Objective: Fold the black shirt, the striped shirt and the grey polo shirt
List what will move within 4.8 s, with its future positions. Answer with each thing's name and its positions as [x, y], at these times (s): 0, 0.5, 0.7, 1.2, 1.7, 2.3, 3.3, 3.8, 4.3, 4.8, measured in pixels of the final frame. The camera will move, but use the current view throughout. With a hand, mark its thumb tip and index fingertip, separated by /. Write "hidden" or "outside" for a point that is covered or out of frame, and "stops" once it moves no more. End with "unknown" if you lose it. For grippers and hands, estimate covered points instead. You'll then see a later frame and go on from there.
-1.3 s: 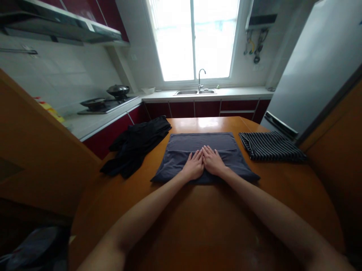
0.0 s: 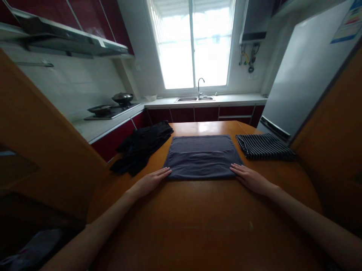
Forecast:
grey polo shirt: [203, 157] [201, 173] [202, 185] [204, 182] [204, 184] [204, 184] [203, 190] [204, 184] [206, 195] [206, 198]
left hand: [161, 178]/[172, 172] [148, 205]/[164, 195] [149, 230]/[160, 208] [207, 188]/[208, 173] [178, 187]/[176, 173] [167, 160]/[166, 156] [171, 154]/[168, 153] [166, 148]/[164, 148] [153, 173]/[154, 171] [149, 209]/[153, 206]
right hand: [238, 176]/[229, 168] [256, 197]/[239, 187] [261, 218]/[244, 202] [207, 185]/[204, 170] [224, 184]/[227, 170] [234, 155]/[231, 149] [228, 150]/[229, 148] [233, 142]/[235, 142] [253, 161]/[253, 161] [264, 199]/[261, 200]

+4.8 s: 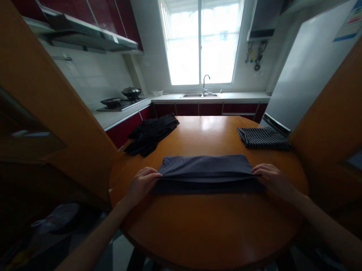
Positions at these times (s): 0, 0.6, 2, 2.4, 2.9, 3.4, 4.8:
left hand: [160, 178]/[162, 177] [157, 184]/[161, 184] [182, 171]/[186, 163] [209, 169]/[209, 158] [187, 167]/[179, 157] [189, 163]/[184, 153] [213, 175]/[214, 164]
right hand: [257, 176]/[254, 177] [260, 183]/[257, 185] [237, 168]/[233, 161] [209, 166]/[208, 156] [230, 164]/[236, 156] [224, 161]/[228, 151] [244, 169]/[247, 162]

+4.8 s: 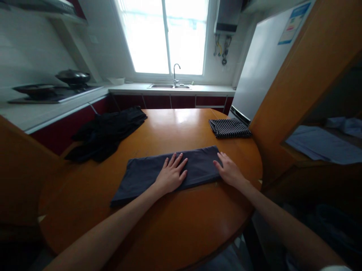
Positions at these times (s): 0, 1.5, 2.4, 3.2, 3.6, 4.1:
left hand: [186, 171]/[187, 159] [191, 161]/[185, 151] [181, 162]/[180, 151] [177, 166]/[177, 156] [177, 168]/[177, 158] [159, 145]/[163, 140]
right hand: [215, 161]/[217, 153] [215, 157]/[216, 154] [203, 139]/[203, 141] [197, 134]/[198, 138] [197, 134]/[197, 137] unknown

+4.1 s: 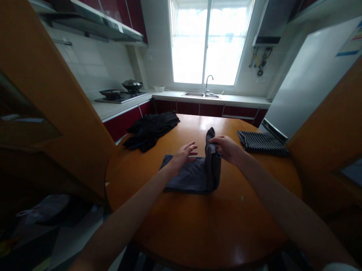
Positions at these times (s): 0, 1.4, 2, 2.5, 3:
left hand: [193, 146]/[196, 143] [168, 167]/[167, 156] [169, 167]/[167, 156] [169, 172]/[167, 156] [196, 171]/[197, 159]

